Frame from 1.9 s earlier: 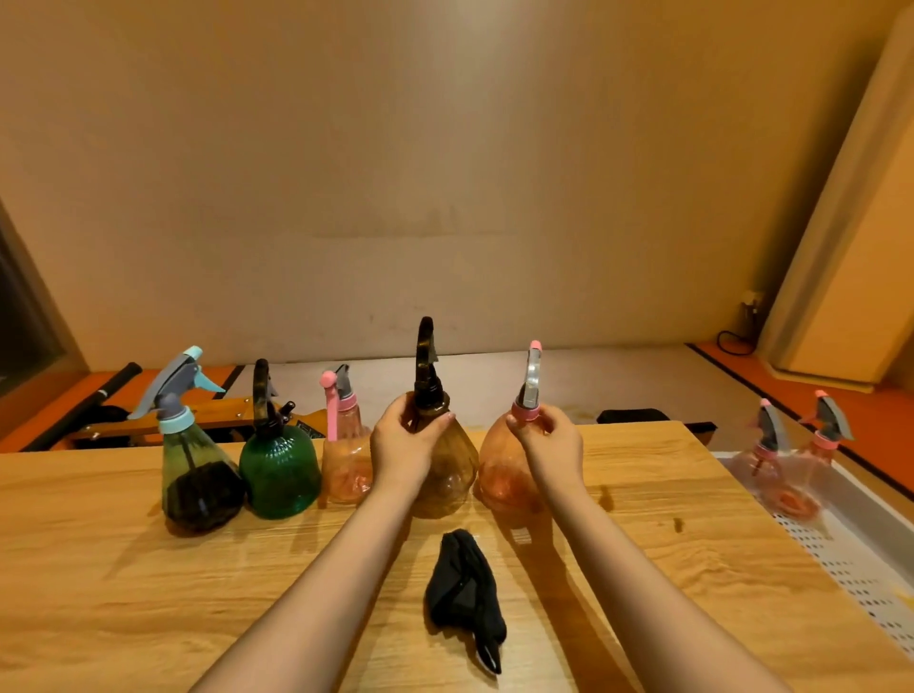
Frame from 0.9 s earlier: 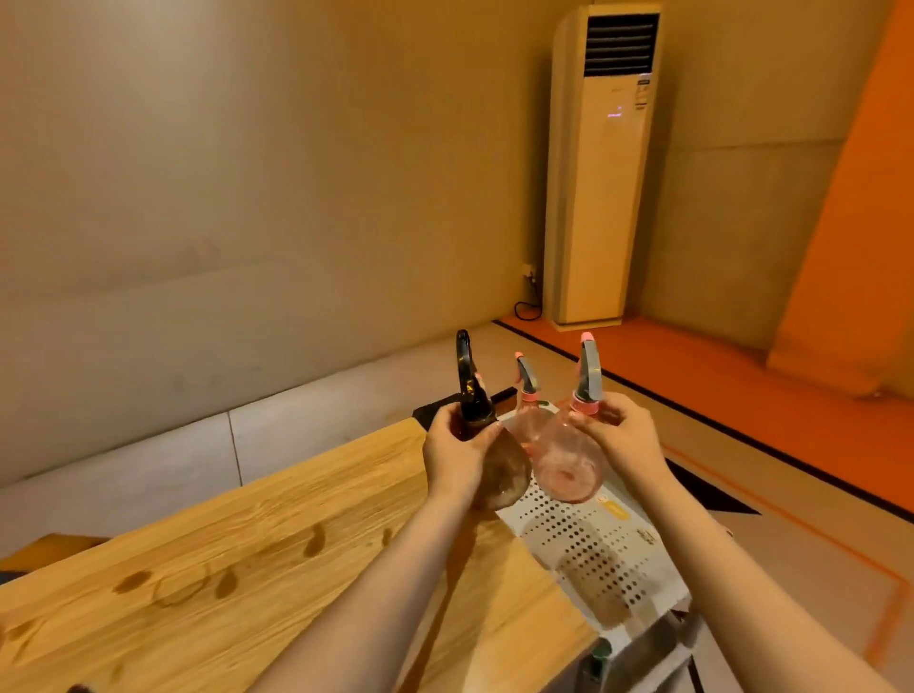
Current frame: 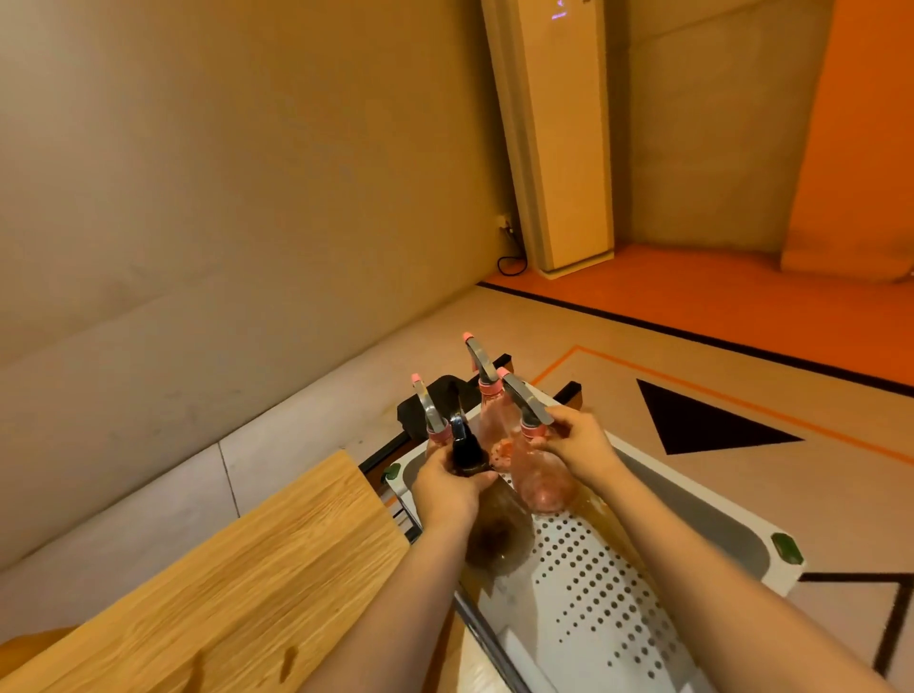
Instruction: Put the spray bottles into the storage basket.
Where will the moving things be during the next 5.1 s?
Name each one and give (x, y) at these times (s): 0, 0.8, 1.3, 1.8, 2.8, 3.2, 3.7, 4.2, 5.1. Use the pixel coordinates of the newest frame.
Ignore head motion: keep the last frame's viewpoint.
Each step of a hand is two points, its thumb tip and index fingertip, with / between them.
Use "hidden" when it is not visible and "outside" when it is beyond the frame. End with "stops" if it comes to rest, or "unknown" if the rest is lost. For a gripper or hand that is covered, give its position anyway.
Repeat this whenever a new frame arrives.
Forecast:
left hand: (492, 469)/(459, 443) (507, 488)/(470, 449) (508, 490)/(466, 450) (451, 496)/(400, 454) outside outside outside outside outside
right hand: (529, 447)/(521, 418) (536, 445)/(528, 409) (536, 449)/(531, 412) (540, 451)/(540, 420) outside outside outside outside outside

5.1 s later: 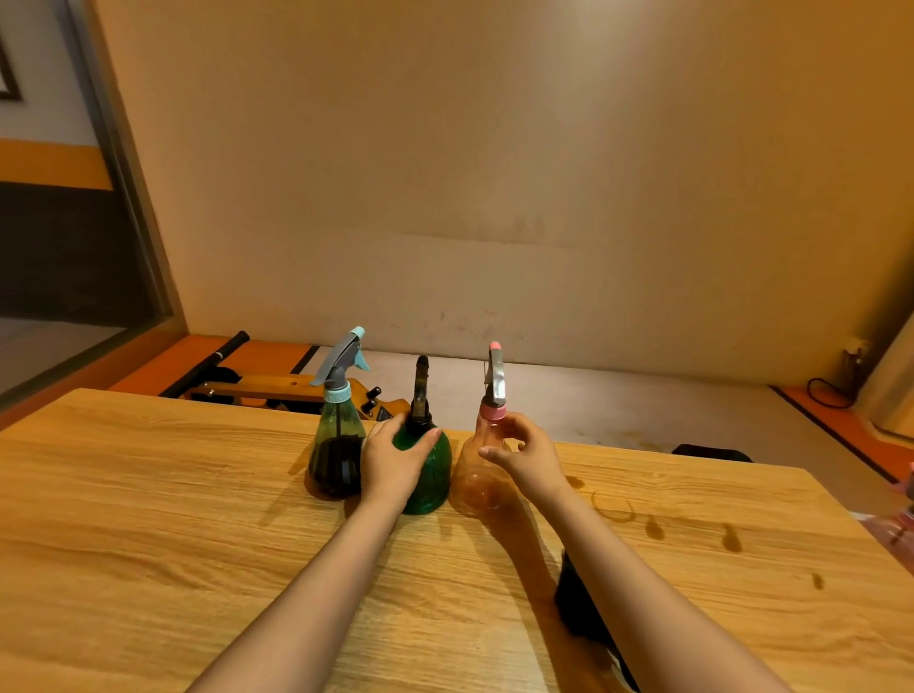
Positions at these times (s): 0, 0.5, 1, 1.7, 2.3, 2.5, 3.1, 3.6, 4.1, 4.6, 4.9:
round green spray bottle with black trigger: (423, 460) (452, 454) (786, 517) outside outside outside outside outside outside stops
pink spray bottle with pink and grey trigger: (483, 464) (511, 464) (872, 519) outside outside outside outside outside outside stops
left hand: (434, 427)/(411, 408) (462, 408)/(448, 395) (809, 462)/(769, 435) outside outside outside outside outside outside/(889, 567) (629, 562)/(575, 492) (414, 564)/(377, 511)
right hand: (477, 448)/(487, 416) (509, 438)/(511, 407) (871, 489)/(879, 433) outside outside outside outside outside outside (652, 537)/(676, 478) (438, 496)/(466, 446)

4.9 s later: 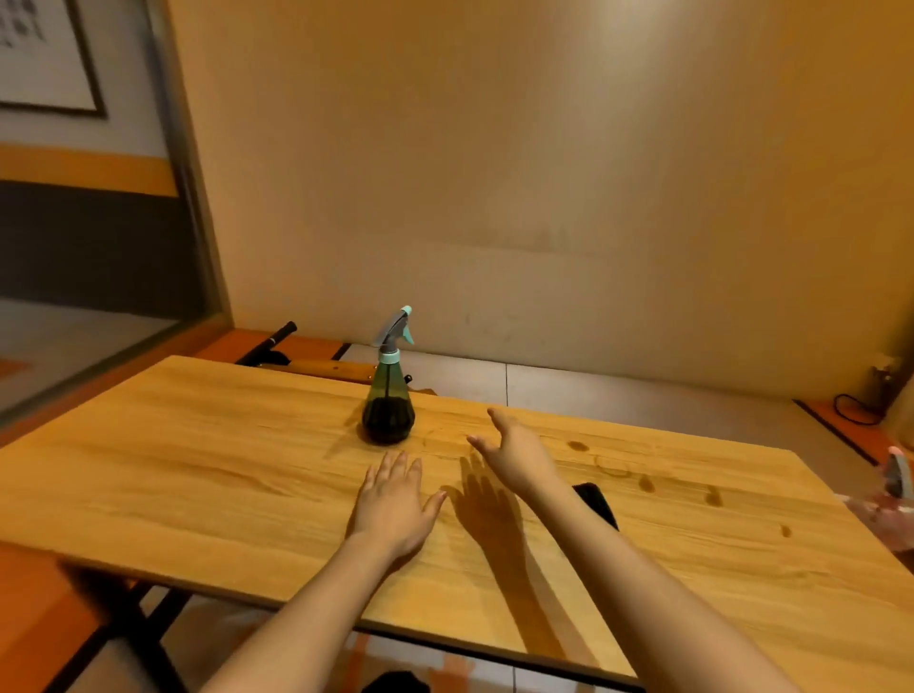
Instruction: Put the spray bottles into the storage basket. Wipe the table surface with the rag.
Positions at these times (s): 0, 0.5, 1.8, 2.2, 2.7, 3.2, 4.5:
teal-capped spray bottle with dark liquid: (388, 400) (384, 400) (640, 454) outside outside outside outside
left hand: (445, 485)/(416, 448) (396, 507)/(369, 463) (572, 514)/(534, 467) (819, 614)/(760, 544) (882, 637)/(805, 559) (878, 636)/(805, 556) (610, 520)/(578, 473)
right hand: (465, 432)/(488, 400) (375, 394)/(405, 374) (649, 432)/(651, 406) outside outside outside (657, 530)/(668, 486)

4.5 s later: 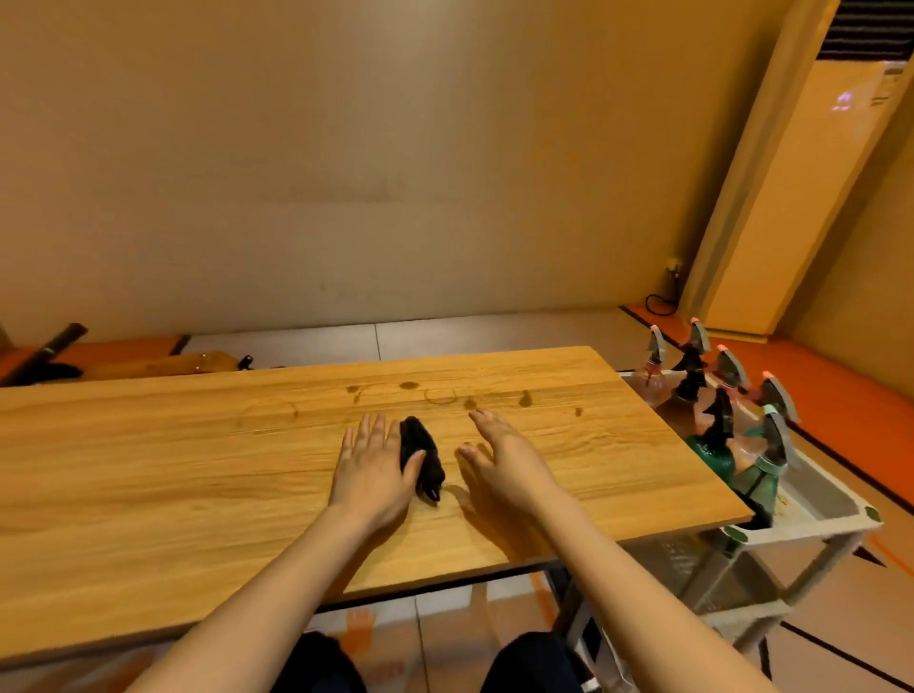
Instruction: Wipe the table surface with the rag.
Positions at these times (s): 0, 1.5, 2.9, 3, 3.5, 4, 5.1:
black and green rag: (421, 456) (284, 407) (490, 388) (484, 388) (492, 404) (507, 389) (449, 449)
left hand: (421, 444)/(393, 409) (238, 461)/(177, 438) (247, 463)/(211, 437) (268, 462)/(225, 436) (384, 458)/(350, 425) (399, 458)/(368, 422) (429, 423)/(405, 407)
right hand: (458, 441)/(468, 399) (267, 417)/(273, 382) (473, 396)/(480, 382) (458, 398)/(464, 393) (479, 416)/(477, 394) (488, 397)/(490, 391) (440, 452)/(437, 416)

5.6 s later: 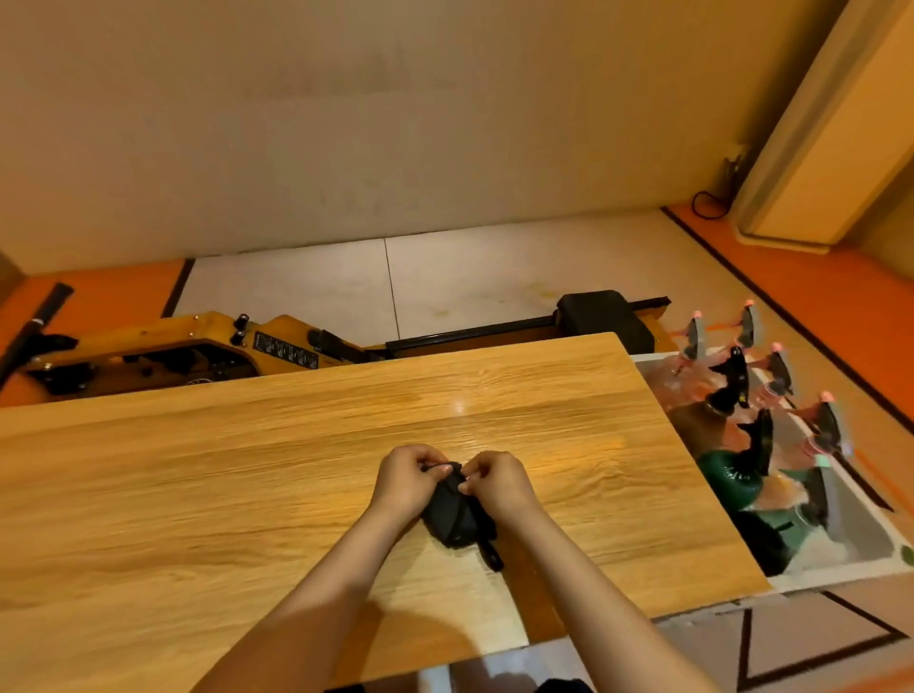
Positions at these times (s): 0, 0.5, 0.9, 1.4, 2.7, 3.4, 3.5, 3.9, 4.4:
black and green rag: (456, 510) (658, 342) (849, 246) outside outside outside outside outside outside
left hand: (446, 467)/(449, 466) (615, 308)/(620, 294) (735, 243)/(789, 252) outside outside outside outside outside outside
right hand: (463, 487)/(461, 480) (669, 313)/(661, 303) (895, 163)/(907, 172) outside outside outside outside outside outside

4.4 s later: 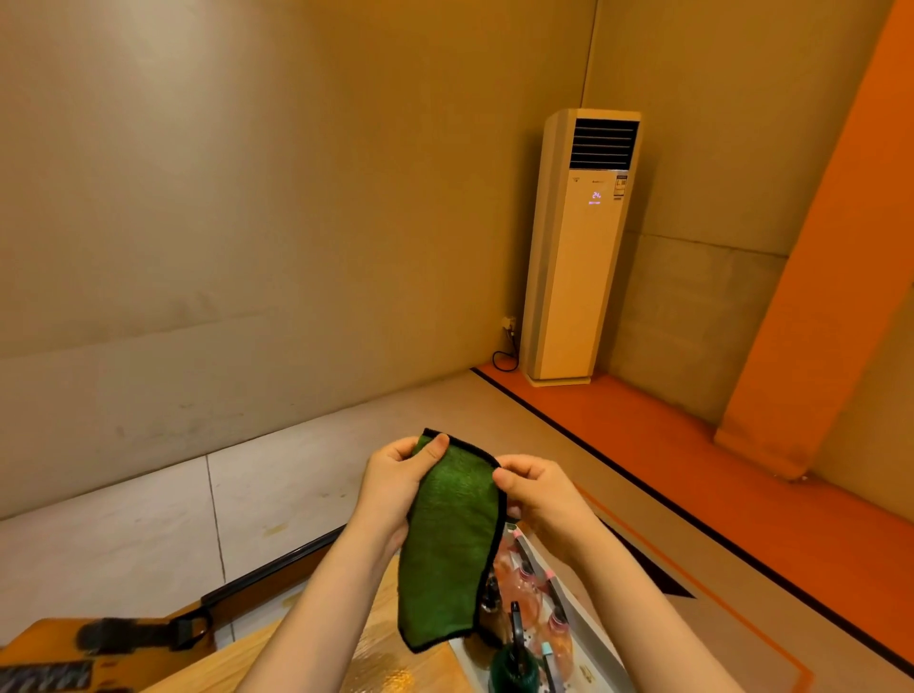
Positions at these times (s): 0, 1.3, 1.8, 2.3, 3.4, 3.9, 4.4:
black and green rag: (450, 537) (505, 522) (519, 520) (566, 530) (631, 633) (628, 649) (622, 658)
left hand: (452, 438)/(453, 451) (463, 491)/(473, 490) (480, 486)/(483, 481) (536, 518)/(527, 486) (608, 643)/(600, 610) (604, 666)/(588, 640) (601, 674)/(582, 656)
right hand: (483, 474)/(471, 476) (542, 499)/(527, 483) (557, 502)/(553, 492) (606, 502)/(602, 492) (639, 626)/(632, 611) (637, 633)/(630, 619) (636, 643)/(627, 630)

